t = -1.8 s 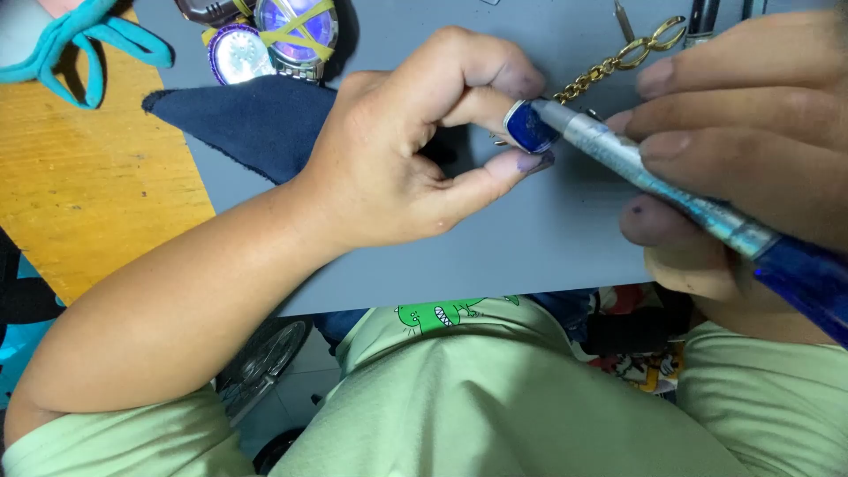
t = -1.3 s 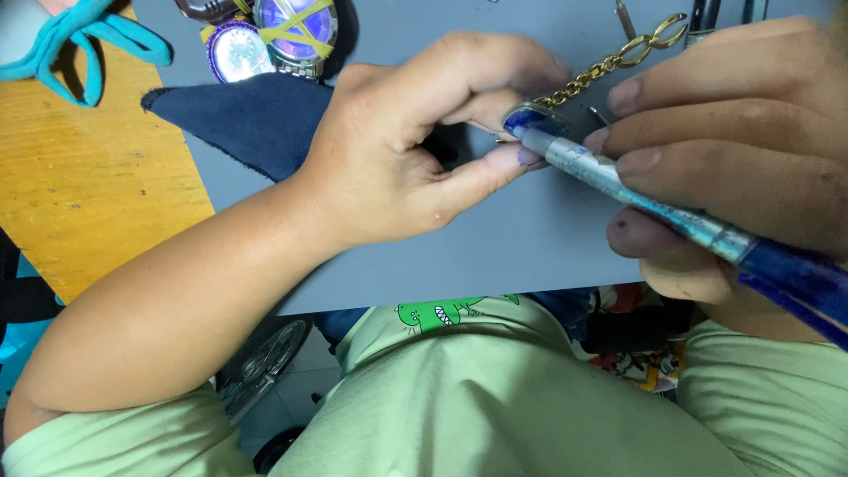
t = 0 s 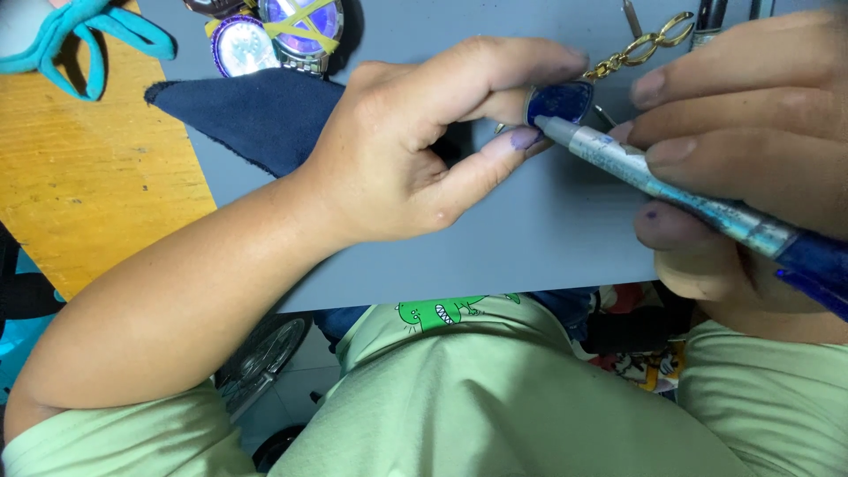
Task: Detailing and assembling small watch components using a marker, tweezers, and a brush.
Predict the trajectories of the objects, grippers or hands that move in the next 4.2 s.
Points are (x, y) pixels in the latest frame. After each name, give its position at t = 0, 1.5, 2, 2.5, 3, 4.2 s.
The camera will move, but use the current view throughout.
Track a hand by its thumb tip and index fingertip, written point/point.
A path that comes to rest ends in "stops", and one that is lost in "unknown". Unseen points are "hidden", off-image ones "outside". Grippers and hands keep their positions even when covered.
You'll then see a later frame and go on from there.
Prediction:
blue marker pen: (709, 203) (715, 181) (730, 215) (729, 223) (733, 241) (729, 222)
left hand: (526, 127)/(564, 65) (536, 132)/(571, 72) (543, 141)/(559, 79) (537, 138)/(557, 78) (546, 140)/(549, 73) (540, 136)/(545, 75)
right hand: (653, 234)/(655, 170) (673, 211)/(682, 148) (646, 210)/(666, 163) (633, 232)/(655, 156) (630, 244)/(657, 170) (643, 230)/(663, 166)

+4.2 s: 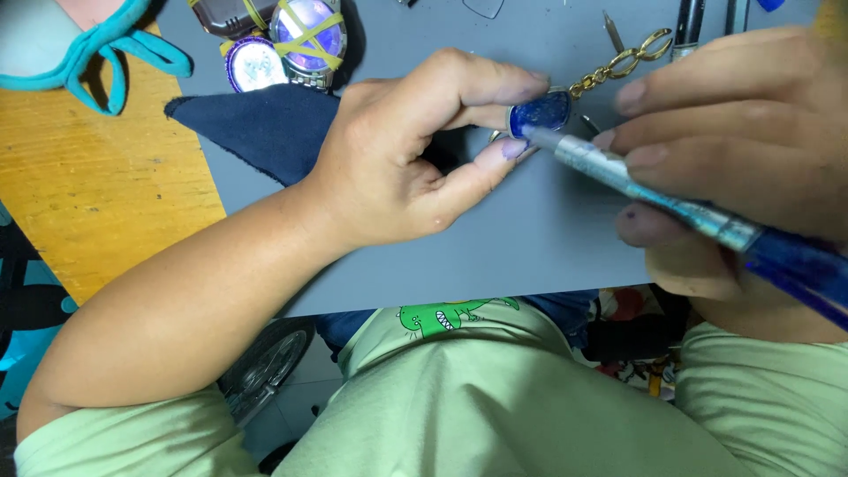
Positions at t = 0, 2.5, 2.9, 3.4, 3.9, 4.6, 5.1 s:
blue marker pen: (696, 216) (707, 213) (697, 219) (707, 204) (713, 217) (702, 229) (704, 236)
right hand: (620, 226)/(636, 167) (641, 222)/(667, 171) (639, 241)/(653, 175) (641, 208)/(669, 151) (631, 222)/(663, 169) (647, 217)/(674, 167) (616, 234)/(641, 170)

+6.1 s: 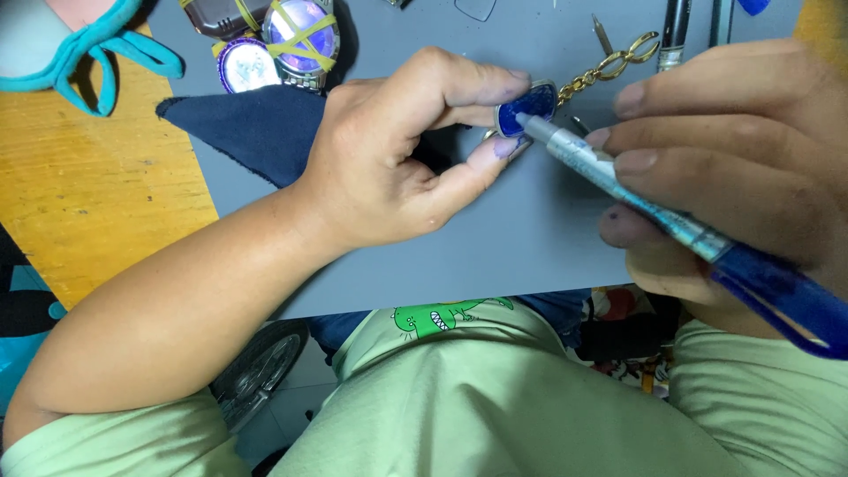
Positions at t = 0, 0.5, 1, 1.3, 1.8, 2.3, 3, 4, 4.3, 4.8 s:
blue marker pen: (686, 231) (689, 215) (696, 211) (685, 231) (673, 254) (654, 263) (667, 253) (659, 248) (652, 255) (665, 249)
small blue-faced watch with gold chain band: (526, 109) (533, 122) (534, 135) (533, 135) (526, 115) (525, 108) stops
left hand: (513, 139)/(509, 88) (518, 151)/(517, 93) (524, 171)/(518, 107) (522, 170)/(514, 103) (515, 149)/(501, 93) (515, 144)/(497, 90) (513, 135)/(492, 88) stops
right hand: (604, 218)/(626, 169) (618, 221)/(632, 167) (632, 220)/(646, 169) (618, 220)/(632, 182) (603, 234)/(625, 178) (580, 253)/(599, 191) (588, 239)/(615, 179) (585, 228)/(617, 173) (580, 237)/(605, 180) (587, 234)/(611, 179)

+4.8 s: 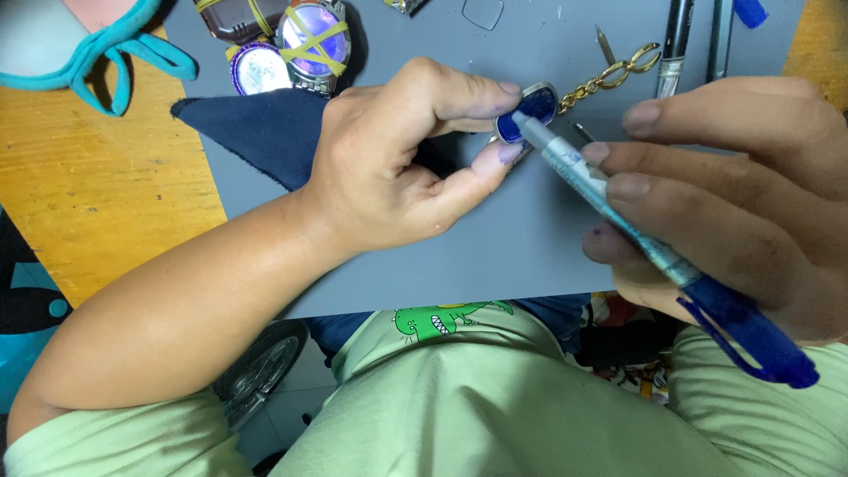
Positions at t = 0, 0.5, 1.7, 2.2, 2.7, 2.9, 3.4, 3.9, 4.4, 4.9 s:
blue marker pen: (662, 253) (657, 256) (670, 264) (688, 241) (712, 227) (707, 231) (706, 235) (712, 224) (714, 203) (709, 237)
left hand: (513, 143)/(498, 96) (513, 143)/(498, 96) (510, 146)/(501, 101) (511, 143)/(506, 102) (512, 145)/(502, 99) (515, 144)/(501, 100) (515, 143)/(500, 98) (514, 147)/(514, 106) (513, 143)/(522, 106) (517, 144)/(517, 101)
right hand: (589, 238)/(612, 185) (585, 246)/(611, 187) (593, 241)/(608, 192) (612, 228)/(620, 182) (649, 202)/(670, 165) (644, 198)/(657, 181) (640, 216)/(651, 179) (643, 212)/(659, 172) (673, 232)/(672, 162) (634, 209)/(656, 183)

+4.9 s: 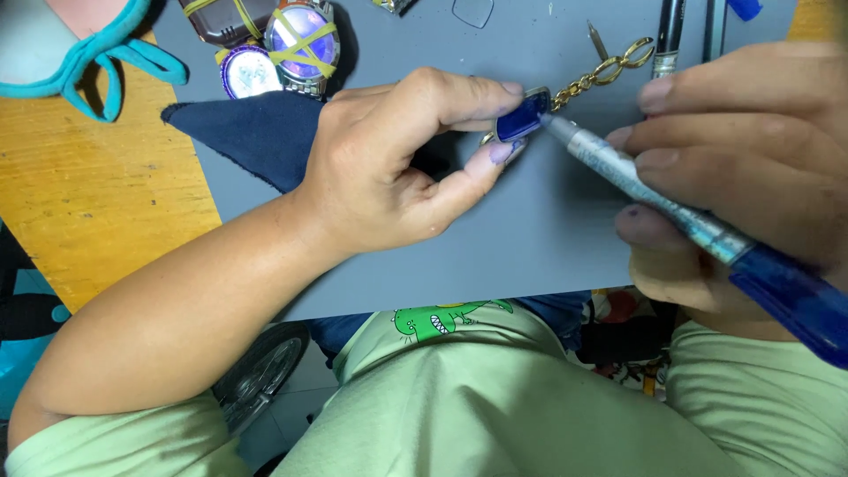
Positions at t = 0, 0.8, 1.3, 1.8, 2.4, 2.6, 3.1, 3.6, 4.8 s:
blue marker pen: (702, 232) (735, 218) (728, 223) (729, 216) (717, 219) (717, 222) (713, 220) (700, 231) (695, 229)
right hand: (626, 204)/(648, 178) (635, 220)/(643, 171) (631, 219)/(647, 160) (642, 201)/(661, 154) (631, 212)/(647, 162) (625, 215)/(647, 160) (631, 214)/(652, 164) (617, 220)/(627, 173) (615, 230)/(630, 171)

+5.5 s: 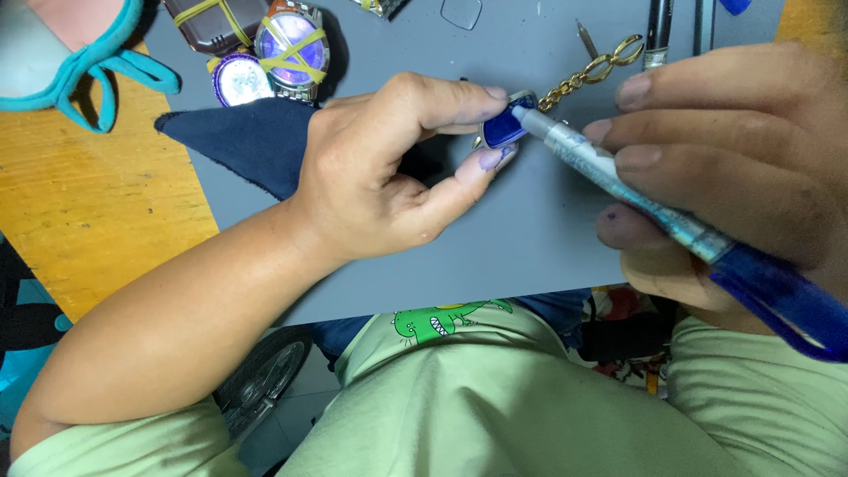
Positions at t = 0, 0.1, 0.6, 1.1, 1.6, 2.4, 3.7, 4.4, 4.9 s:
blue marker pen: (685, 231) (673, 245) (680, 249) (691, 241) (696, 239) (678, 254) (693, 249) stops
right hand: (600, 225)/(622, 164) (587, 236)/(608, 175) (589, 240)/(619, 180) (599, 232)/(628, 165) (607, 217)/(635, 163) (589, 233)/(621, 175) (607, 226)/(629, 167) (607, 224)/(636, 169) (590, 244)/(616, 181)

